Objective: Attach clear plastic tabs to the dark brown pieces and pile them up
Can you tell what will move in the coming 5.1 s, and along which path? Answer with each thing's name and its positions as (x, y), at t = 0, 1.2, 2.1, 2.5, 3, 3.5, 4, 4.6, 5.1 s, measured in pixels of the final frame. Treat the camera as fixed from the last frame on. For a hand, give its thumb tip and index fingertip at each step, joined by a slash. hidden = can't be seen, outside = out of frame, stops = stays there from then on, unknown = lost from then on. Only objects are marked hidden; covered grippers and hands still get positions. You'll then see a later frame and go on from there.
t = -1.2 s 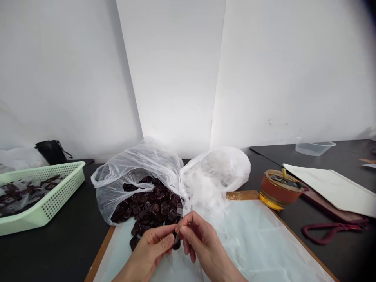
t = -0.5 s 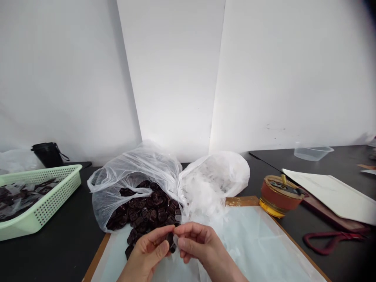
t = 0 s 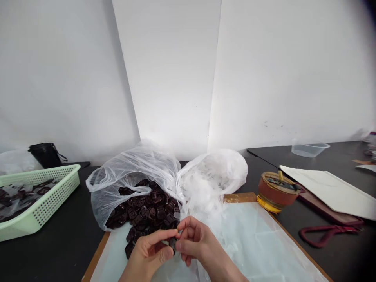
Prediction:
dark brown piece: (173, 244) (173, 245) (173, 245) (174, 241) (172, 245) (178, 239) (168, 239) (108, 231) (72, 250)
clear plastic tab: (179, 235) (174, 240) (174, 241) (174, 237) (170, 238) (169, 235) (161, 238) (111, 248) (65, 258)
left hand: (173, 248)/(177, 233) (174, 253)/(178, 235) (175, 254)/(176, 236) (171, 240)/(177, 232) (168, 233)/(165, 231) (163, 227)/(170, 226) (165, 227)/(165, 234) (110, 223)/(114, 225) (168, 225)/(172, 219)
right hand: (174, 245)/(179, 231) (175, 245)/(177, 232) (175, 242)/(181, 229) (173, 239)/(180, 227) (172, 253)/(169, 239) (179, 244)/(175, 237) (175, 244)/(170, 237) (199, 214)/(191, 214) (187, 217)/(184, 215)

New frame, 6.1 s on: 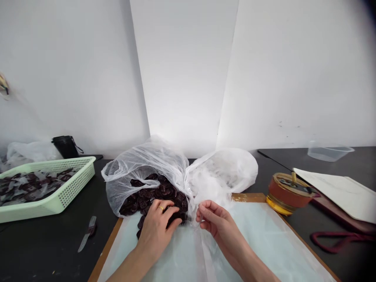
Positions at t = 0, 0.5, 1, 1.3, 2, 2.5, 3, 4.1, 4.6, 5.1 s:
dark brown piece: hidden (174, 214) (179, 217) (181, 220) (181, 223) (181, 226) stops
clear plastic tab: (194, 215) (192, 218) (187, 222) (188, 222) (186, 224) (186, 227) (186, 229) (186, 229) (185, 225) (183, 227)
left hand: (179, 216)/(182, 210) (176, 210)/(179, 213) (176, 215)/(175, 221) (179, 219)/(177, 223) (182, 227)/(177, 221) (181, 230)/(179, 223) (182, 233)/(180, 224) (182, 233)/(181, 226) (179, 229)/(180, 226) (175, 226)/(179, 231)
right hand: (200, 204)/(201, 211) (196, 210)/(196, 218) (191, 226)/(192, 232) (192, 228)/(193, 233) (187, 227)/(190, 233) (188, 230)/(189, 235) (186, 230)/(186, 235) (188, 231)/(191, 225) (185, 226)/(191, 225) (182, 230)/(187, 227)

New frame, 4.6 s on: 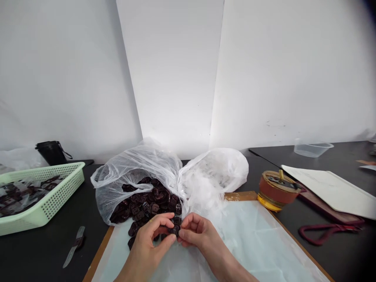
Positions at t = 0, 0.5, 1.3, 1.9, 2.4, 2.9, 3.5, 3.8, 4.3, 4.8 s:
dark brown piece: (175, 230) (174, 233) (175, 231) (177, 238) (177, 247) (176, 232) (178, 236) stops
clear plastic tab: (178, 230) (176, 231) (178, 228) (179, 230) (180, 241) (179, 230) (181, 233) (180, 233) (174, 229) (168, 228)
left hand: (171, 234)/(173, 231) (168, 231)/(172, 236) (176, 236)/(176, 225) (175, 234)/(177, 227) (177, 243)/(179, 237) (174, 234)/(176, 222) (179, 239)/(181, 227) (178, 239)/(181, 229) (174, 226)/(171, 225) (165, 217)/(161, 222)
right hand: (177, 231)/(184, 229) (175, 235)/(180, 231) (180, 232)/(180, 233) (180, 225)/(183, 228) (179, 223)/(185, 229) (180, 227)/(179, 231) (180, 233)/(185, 225) (180, 233)/(184, 224) (177, 244)/(172, 229) (178, 236)/(173, 231)

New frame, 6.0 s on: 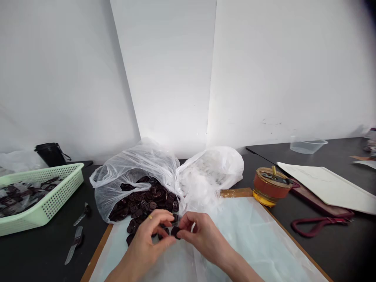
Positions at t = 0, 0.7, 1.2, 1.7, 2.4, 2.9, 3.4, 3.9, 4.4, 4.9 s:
dark brown piece: hidden (162, 233) (165, 228) (161, 234) (169, 226) (160, 222) (168, 221) stops
clear plastic tab: hidden (179, 213) (182, 211) (176, 223) (178, 215) (169, 222) (172, 220) (173, 222) (173, 224) (173, 226)
left hand: (171, 234)/(174, 223) (160, 214)/(162, 212) (172, 227)/(175, 221) (177, 234)/(181, 235) (173, 232)/(173, 218) (164, 221)/(162, 215) (168, 220)/(166, 218) (167, 224)/(165, 228) (168, 226)/(167, 228) (168, 227)/(162, 228)
right hand: (182, 233)/(180, 234) (182, 215)/(182, 217) (187, 201)/(188, 208) (182, 206)/(182, 214) (181, 211)/(187, 217) (170, 226)/(172, 227) (175, 220)/(176, 225) (176, 222)/(175, 227) (177, 224)/(176, 231) (172, 227)/(176, 230)

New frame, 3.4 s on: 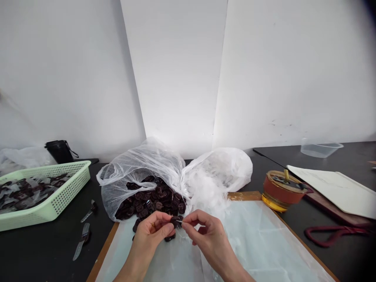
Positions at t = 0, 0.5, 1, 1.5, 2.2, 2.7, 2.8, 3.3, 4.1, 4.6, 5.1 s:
dark brown piece: (175, 222) (177, 222) (178, 222) (176, 224) (176, 223) (176, 221) (176, 220) (175, 225) (175, 227) (175, 234) (177, 230)
left hand: (175, 222)/(173, 220) (175, 226)/(173, 229) (175, 228)/(174, 230) (176, 229)/(169, 229) (176, 230)/(171, 231) (176, 227)/(171, 230) (176, 226)/(171, 230) (175, 232)/(172, 235) (178, 231)/(174, 223) stops
right hand: (183, 222)/(183, 227) (183, 224)/(182, 229) (184, 227)/(184, 234) (179, 229)/(183, 232) (180, 226)/(186, 231) (179, 223)/(184, 229) (179, 222)/(184, 229) (177, 231)/(182, 233) (177, 228)/(176, 233) (184, 219)/(183, 226) (180, 224)/(179, 226)

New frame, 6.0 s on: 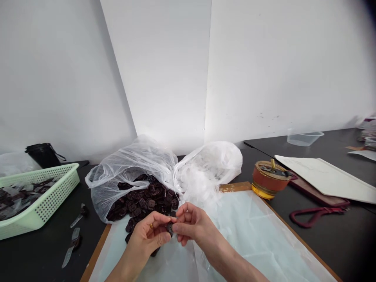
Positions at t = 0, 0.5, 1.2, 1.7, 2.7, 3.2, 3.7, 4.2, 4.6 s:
dark brown piece: (170, 229) (171, 228) (171, 229) (173, 230) (77, 225) stops
clear plastic tab: (173, 225) (172, 230) (166, 225) (163, 226) (79, 230) stops
dark brown piece: (154, 251) (154, 251) (154, 251) (154, 251) (154, 251) (154, 251) (154, 251) (155, 248) (161, 230)
clear plastic tab: hidden hidden hidden hidden hidden (169, 230) (170, 230) (171, 219) (169, 224)
left hand: (171, 232)/(170, 223) (171, 231)/(171, 223) (166, 225)/(161, 218) (156, 219)/(152, 220) (152, 216)/(155, 219) (165, 228)/(165, 233) (169, 230)/(166, 236) (155, 256)/(157, 247) (162, 238)/(157, 231)
right hand: (171, 226)/(178, 217) (170, 224)/(179, 216) (168, 243)/(164, 224) (174, 234)/(168, 225) (181, 230)/(176, 230) (175, 230)/(171, 231) (169, 222)/(174, 223) (175, 214)/(181, 216) (175, 217)/(179, 217)

